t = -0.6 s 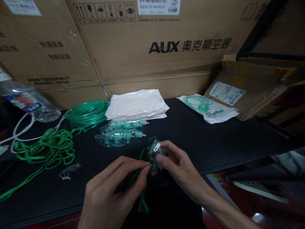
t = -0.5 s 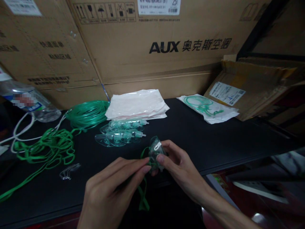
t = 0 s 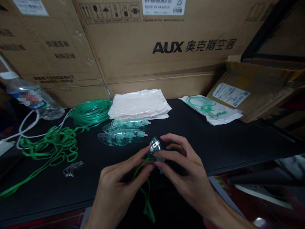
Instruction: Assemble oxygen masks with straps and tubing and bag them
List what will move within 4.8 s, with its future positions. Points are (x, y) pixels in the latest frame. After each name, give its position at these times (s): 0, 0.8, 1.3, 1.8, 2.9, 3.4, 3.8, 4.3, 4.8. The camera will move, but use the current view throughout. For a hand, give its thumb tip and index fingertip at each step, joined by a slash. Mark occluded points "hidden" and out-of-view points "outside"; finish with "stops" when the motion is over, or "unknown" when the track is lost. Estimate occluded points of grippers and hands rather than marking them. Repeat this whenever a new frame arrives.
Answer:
clear green oxygen mask: (156, 150) (150, 158) (151, 172) (180, 147) (176, 140) (202, 144) (206, 167) (176, 174) (174, 171)
green elastic strap: (147, 194) (142, 186) (124, 192) (143, 171) (160, 165) (206, 172) (225, 191) (162, 202) (171, 202)
coil of green tubing: hidden hidden hidden hidden (49, 86) (138, 161) (137, 168) (136, 175) (134, 177)
left hand: (150, 168)/(152, 148) (145, 168)/(145, 161) (142, 164)/(145, 153) (113, 160)/(123, 152) (59, 68)/(68, 84) (148, 197)/(156, 184) unknown
right hand: (158, 161)/(154, 155) (171, 156)/(166, 159) (161, 177)/(147, 158) (178, 153)/(171, 145) (180, 136)/(167, 136) (217, 143)/(195, 134) (217, 159)/(192, 153) (180, 184)/(171, 160) (176, 182)/(166, 158)

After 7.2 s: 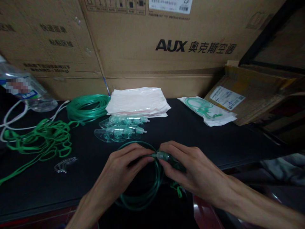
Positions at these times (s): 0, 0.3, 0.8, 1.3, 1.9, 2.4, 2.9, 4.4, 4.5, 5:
clear green oxygen mask: (172, 160) (172, 156) (172, 155) (189, 184) (178, 216) (192, 217) (213, 198) (191, 185) (192, 176) (220, 164)
green elastic strap: (177, 188) (168, 196) (168, 185) (183, 215) (157, 225) (168, 222) outside (158, 208) (141, 221) (188, 184)
coil of green tubing: (138, 176) (138, 177) (140, 180) (143, 192) (149, 175) (146, 203) (169, 176) (182, 180) (193, 173) (268, 172)
left hand: (151, 158)/(155, 155) (150, 159)/(156, 155) (151, 158)/(153, 147) (119, 169)/(120, 172) (131, 172)/(131, 169) (147, 197)/(151, 211) (166, 169)/(160, 155) (192, 186)/(176, 176) (183, 166)/(173, 160) (192, 211)/(179, 188)
right hand: (161, 163)/(156, 164) (157, 156)/(158, 164) (158, 154)/(157, 160) (172, 175)/(174, 186) (173, 217)/(167, 204) (180, 222)/(176, 169) (185, 167)/(176, 175) (175, 154)/(174, 155) (184, 142)/(177, 150) (219, 125)/(207, 142)

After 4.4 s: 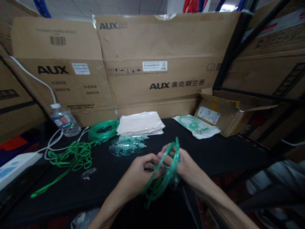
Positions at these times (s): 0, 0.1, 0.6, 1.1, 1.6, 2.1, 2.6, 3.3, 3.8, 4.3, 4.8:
clear green oxygen mask: (172, 173) (171, 166) (184, 156) (179, 167) (182, 163) (192, 159) (190, 160) (211, 184) (237, 214) hidden hidden
green elastic strap: (152, 188) (141, 194) (172, 175) (163, 170) (174, 163) (180, 156) (178, 157) (195, 181) (215, 208) (189, 204) (176, 203)
coil of green tubing: (166, 170) (172, 165) (204, 157) (182, 170) (190, 157) (203, 153) (202, 155) (225, 175) (253, 198) (214, 212) (192, 210)
white and clear packaging bag: (140, 123) (140, 123) (140, 123) (140, 123) (140, 123) (140, 123) (143, 122) (171, 148) (169, 151) stops
left hand: (171, 173)/(164, 171) (165, 160)/(162, 160) (179, 199)/(172, 187) (156, 165)/(168, 159) (164, 150)/(167, 145) (119, 125)/(116, 124) (124, 126)/(121, 126) (191, 182)/(193, 202) (161, 179)/(166, 171) (165, 181)/(168, 179) (158, 171)/(166, 170)
right hand: (159, 153)/(162, 157) (164, 145)/(164, 153) (179, 134)/(179, 145) (173, 148)/(169, 156) (179, 146)/(176, 149) (186, 141)/(185, 146) (183, 142)/(182, 148) unknown

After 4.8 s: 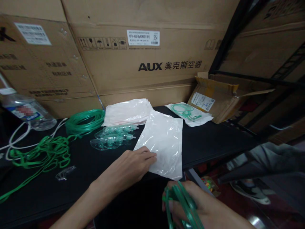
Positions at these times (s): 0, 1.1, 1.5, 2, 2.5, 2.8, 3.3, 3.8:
clear green oxygen mask: hidden (197, 188) (196, 176) (184, 176) (181, 181) (180, 180) (178, 176) (180, 170)
green elastic strap: (166, 200) (189, 189) (191, 177) (179, 177) (173, 172) (172, 172) (174, 170) hidden
coil of green tubing: (183, 207) (177, 183) (179, 165) (169, 153) (167, 154) (166, 153) (163, 154) (162, 150)
white and clear packaging bag: (161, 143) (155, 131) (153, 132) (136, 132) (128, 136) (127, 135) (142, 131) (151, 134)
left hand: (147, 165)/(156, 162) (168, 157)/(173, 152) (166, 163)/(173, 159) (175, 156)/(181, 158) (160, 151)/(163, 138) (159, 150)/(163, 140) (166, 162)/(179, 149) (179, 169)/(193, 159)
right hand: (166, 203)/(168, 212) (178, 157)/(172, 145) (181, 148)/(184, 150) (180, 148)/(175, 144) (171, 151)/(167, 146) (169, 151)/(164, 146) (172, 148)/(170, 147) (174, 145)/(172, 141)

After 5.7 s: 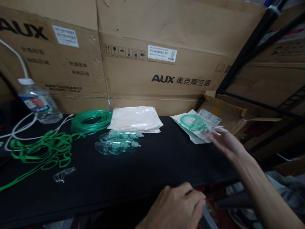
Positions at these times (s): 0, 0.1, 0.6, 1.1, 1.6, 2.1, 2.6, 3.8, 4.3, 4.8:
clear green oxygen mask: (206, 132) (193, 124) stops
coil of green tubing: (192, 122) (192, 122) (190, 121) (182, 126) (184, 121) stops
white and clear packaging bag: (196, 125) (198, 124) (196, 124) (186, 126) (190, 124) stops
clear green oxygen mask: (116, 146) (116, 146) (116, 146) (116, 146) (116, 146) (120, 145) (126, 144) (142, 156) (144, 156) (141, 159)
left hand: (202, 203)/(207, 202) (193, 176)/(199, 180) (200, 136)/(196, 135) (187, 138)/(184, 137) (181, 160)/(177, 160) (116, 152)/(115, 138) (121, 149)/(121, 137) unknown
right hand: (213, 124)/(206, 122) (221, 130)/(213, 123) (199, 134)/(195, 124) (191, 125)/(188, 121) (170, 142)/(166, 141) (132, 147)/(131, 138) (131, 149)/(129, 143) (144, 163)/(145, 159) (144, 169)/(146, 160) (141, 165)/(140, 162)

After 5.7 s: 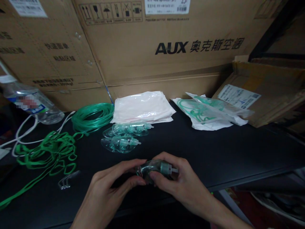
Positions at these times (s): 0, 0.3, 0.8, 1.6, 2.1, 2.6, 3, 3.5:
clear green oxygen mask: (156, 170) (155, 171) (155, 174) (158, 172) (155, 169) (148, 168) stops
small metal nose clip: (139, 172) (140, 172) (139, 175) (143, 165) (143, 163) (143, 163) (146, 161) (146, 164)
left hand: (142, 177)/(145, 164) (145, 178)/(147, 164) (143, 182)/(144, 167) (140, 167)/(141, 158) (141, 163)/(141, 154) (140, 164)/(140, 159) (141, 164)/(140, 158) (143, 165)/(139, 159)
right hand: (148, 175)/(147, 174) (148, 179)/(147, 176) (150, 186)/(147, 178) (151, 182)/(142, 173) (154, 182)/(152, 161) (150, 173)/(147, 164) (149, 166)/(146, 160) (146, 171)/(146, 163)

